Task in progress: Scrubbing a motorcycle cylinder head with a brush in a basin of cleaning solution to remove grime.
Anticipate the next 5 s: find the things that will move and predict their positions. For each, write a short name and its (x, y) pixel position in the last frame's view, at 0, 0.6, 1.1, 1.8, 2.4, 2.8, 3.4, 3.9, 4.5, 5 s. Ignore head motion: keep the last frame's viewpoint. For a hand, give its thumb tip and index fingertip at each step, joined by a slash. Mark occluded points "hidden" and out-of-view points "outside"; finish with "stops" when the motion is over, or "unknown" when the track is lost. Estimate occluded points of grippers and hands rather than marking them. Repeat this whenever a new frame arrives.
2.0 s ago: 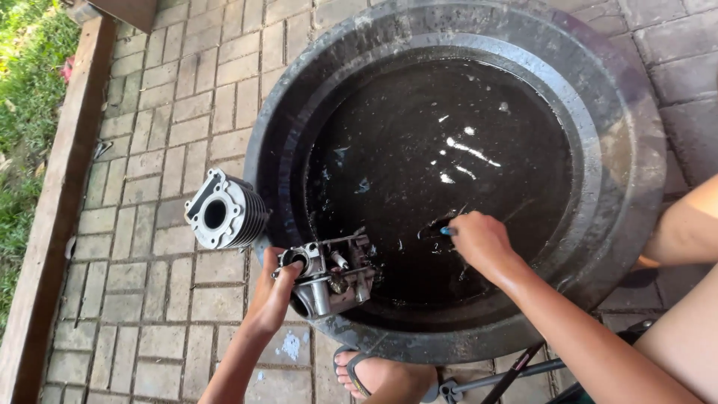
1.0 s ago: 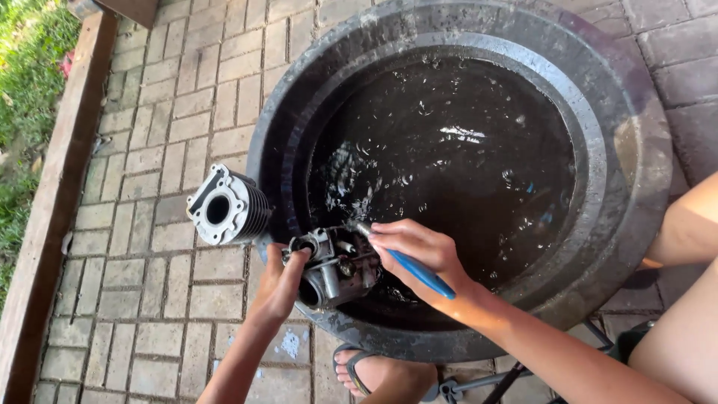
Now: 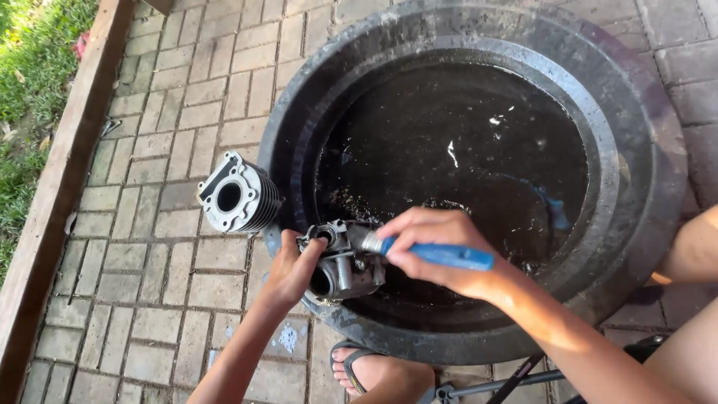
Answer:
metal motorcycle cylinder head: (341, 261) (343, 263) (350, 273) (334, 261) (322, 264) (319, 267) (317, 265) (323, 261) stops
blue-handled brush: (421, 250) (414, 267) (461, 202) (438, 234) (415, 243) (397, 246) (418, 220) (420, 245) (422, 275) (429, 268)
left hand: (329, 234)/(311, 240) (327, 235)/(312, 237) (340, 252)/(322, 241) (301, 242)/(299, 235) (273, 243)/(287, 247) (281, 244)/(300, 267) (279, 242)/(303, 267) (295, 235)/(303, 268) (304, 227)/(310, 260) (301, 226)/(306, 264)
right hand: (389, 257)/(392, 264) (388, 261)/(376, 264) (451, 200)/(448, 186) (412, 228)/(409, 239) (395, 238)/(386, 246) (376, 244)/(370, 256) (400, 224)/(387, 213) (403, 247)/(395, 248) (398, 274)/(390, 279) (416, 268)/(409, 274)

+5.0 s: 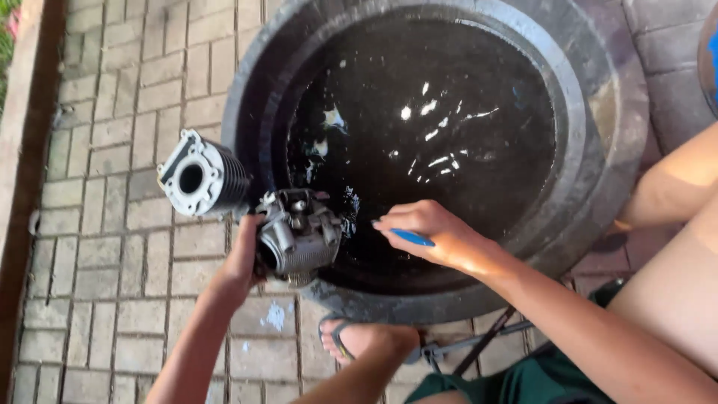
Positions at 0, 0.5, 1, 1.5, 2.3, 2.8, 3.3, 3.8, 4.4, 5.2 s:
metal motorcycle cylinder head: (298, 235) (299, 235) (297, 232) (302, 231) (305, 230) (305, 231) (306, 231) (310, 231) (313, 223) (324, 217)
blue-handled brush: (402, 233) (384, 241) (372, 248) (362, 279) (423, 195) (385, 197) (364, 205) (372, 219) (391, 229) (393, 204)
left hand: (269, 202)/(279, 240) (274, 209)/(280, 229) (273, 202)/(266, 219) (278, 205)/(271, 219) (278, 210)/(274, 233) (273, 207)/(264, 226) (282, 204)/(275, 229) (284, 202)/(276, 229) (281, 198)/(268, 226) (293, 191)/(280, 218)
right hand: (388, 234)/(382, 241) (355, 244)/(340, 243) (347, 245)/(333, 249) (332, 272)/(319, 269) (431, 199)/(434, 205) (357, 211)/(353, 208) (341, 211)/(336, 217) (336, 223)/(335, 233) (370, 233)/(363, 248) (370, 211)/(357, 216)

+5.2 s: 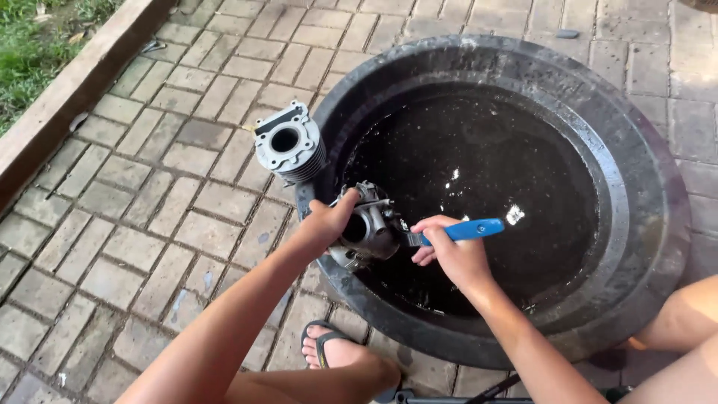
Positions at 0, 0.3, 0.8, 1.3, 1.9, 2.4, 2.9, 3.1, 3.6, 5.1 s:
metal motorcycle cylinder head: (366, 224) (368, 226) (366, 227) (378, 226) (381, 235) (376, 231) (381, 230) (382, 231) (382, 233) (479, 193)
blue-handled brush: (451, 232) (448, 219) (442, 233) (475, 256) (435, 297) (418, 307) (424, 301) (407, 298) (416, 250) (535, 239)
left hand: (354, 190)/(324, 209) (355, 190)/(323, 213) (360, 193)/(322, 215) (373, 208)/(331, 212) (383, 208)/(346, 218) (384, 207)/(348, 217) (385, 207)/(350, 218) (387, 208)/(353, 218) (396, 212)/(358, 222) (511, 242)/(479, 202)
right hand: (428, 230)/(413, 231) (423, 212)/(408, 214) (418, 226)/(400, 230) (467, 269)/(472, 271) (409, 274)/(406, 283) (395, 287)/(394, 290) (395, 278)/(394, 281) (374, 272)/(372, 270) (379, 250)/(384, 256) (495, 201)/(459, 195)

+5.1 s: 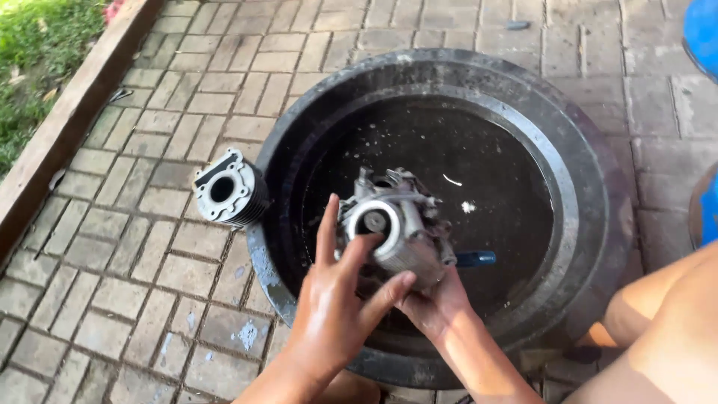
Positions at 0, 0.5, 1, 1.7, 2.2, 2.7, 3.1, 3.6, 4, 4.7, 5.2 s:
metal motorcycle cylinder head: (393, 227) (368, 216) (338, 252) (299, 277) (287, 281) (288, 295) stops
blue-handled brush: (462, 259) (450, 245) (402, 254) (433, 262) (419, 250) hidden hidden hidden hidden (338, 347) (338, 347)
left hand: (410, 284)/(381, 244) (330, 188)/(321, 220) (352, 256)/(305, 240) (332, 284)/(268, 268) (301, 302)/(256, 272) (298, 332)/(266, 281) (295, 276)/(264, 280) (289, 274)/(263, 282) (294, 264)/(265, 270) (294, 259)/(265, 270) (293, 258)/(265, 267)
right hand: (418, 227)/(388, 223) (411, 236)/(393, 232) (369, 260)/(355, 264) (432, 272)/(442, 274) (421, 253)/(425, 251) (390, 325)/(409, 313) (335, 316)/(338, 319) (304, 324)/(309, 318) (306, 321)/(312, 316) (304, 312)/(310, 317) (310, 314)/(311, 304)

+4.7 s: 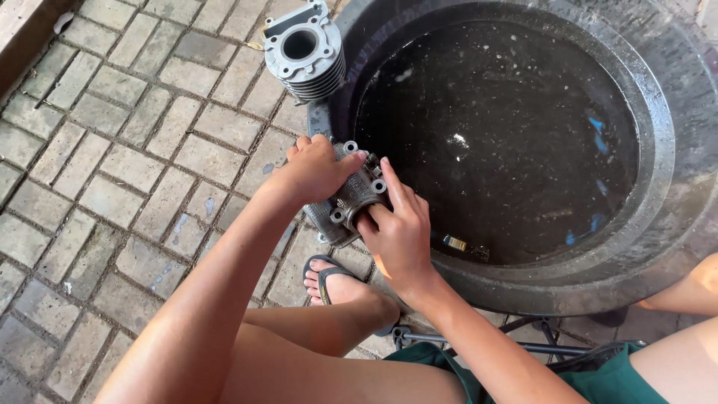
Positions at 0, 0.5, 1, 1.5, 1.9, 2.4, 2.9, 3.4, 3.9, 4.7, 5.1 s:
metal motorcycle cylinder head: (349, 194) (350, 193) (345, 198) (338, 204) (359, 185) (489, 96) (516, 125) (418, 192) (439, 176) (438, 189) (389, 191)
left hand: (366, 151)/(323, 159) (369, 148)/(325, 156) (363, 150)/(326, 152) (341, 138)/(329, 151) (377, 148)/(341, 155) (599, 155)/(593, 146) (659, 120)/(660, 127) (441, 243)/(430, 126) (445, 222)/(454, 127) (466, 238)/(425, 166) (427, 241)/(372, 160)
right hand: (368, 209)/(373, 217) (365, 217)/(368, 207) (361, 195)/(369, 207) (368, 198)/(365, 184) (420, 183)/(392, 190) (532, 132)/(505, 132) outside/(544, 1) (442, 165)/(426, 184) (471, 155)/(442, 161) (414, 142)/(395, 152) (415, 175)/(401, 186)

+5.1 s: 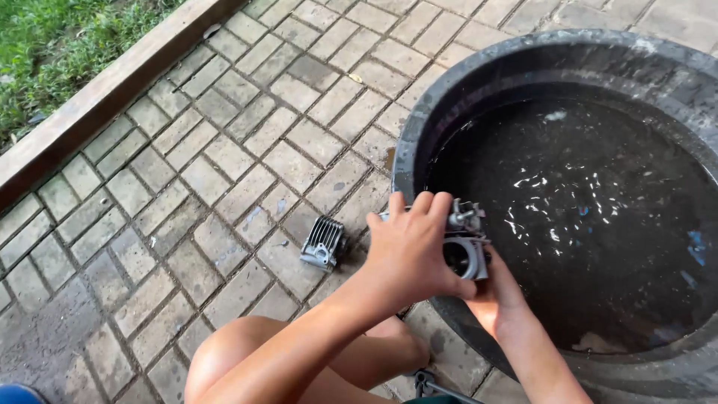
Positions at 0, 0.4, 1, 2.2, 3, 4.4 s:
small metal engine part: hidden hidden (471, 289) (580, 259) (568, 252) (542, 243)
left hand: (477, 301)/(443, 215) (475, 279)/(441, 202) (477, 265)/(435, 194) (472, 280)/(428, 215) (468, 285)/(423, 219) (470, 285)/(425, 213)
right hand: (475, 234)/(459, 240) (481, 227)/(459, 240) (466, 273)/(457, 280) (587, 273)/(581, 270) (586, 248)/(559, 237) (555, 231)/(530, 244)

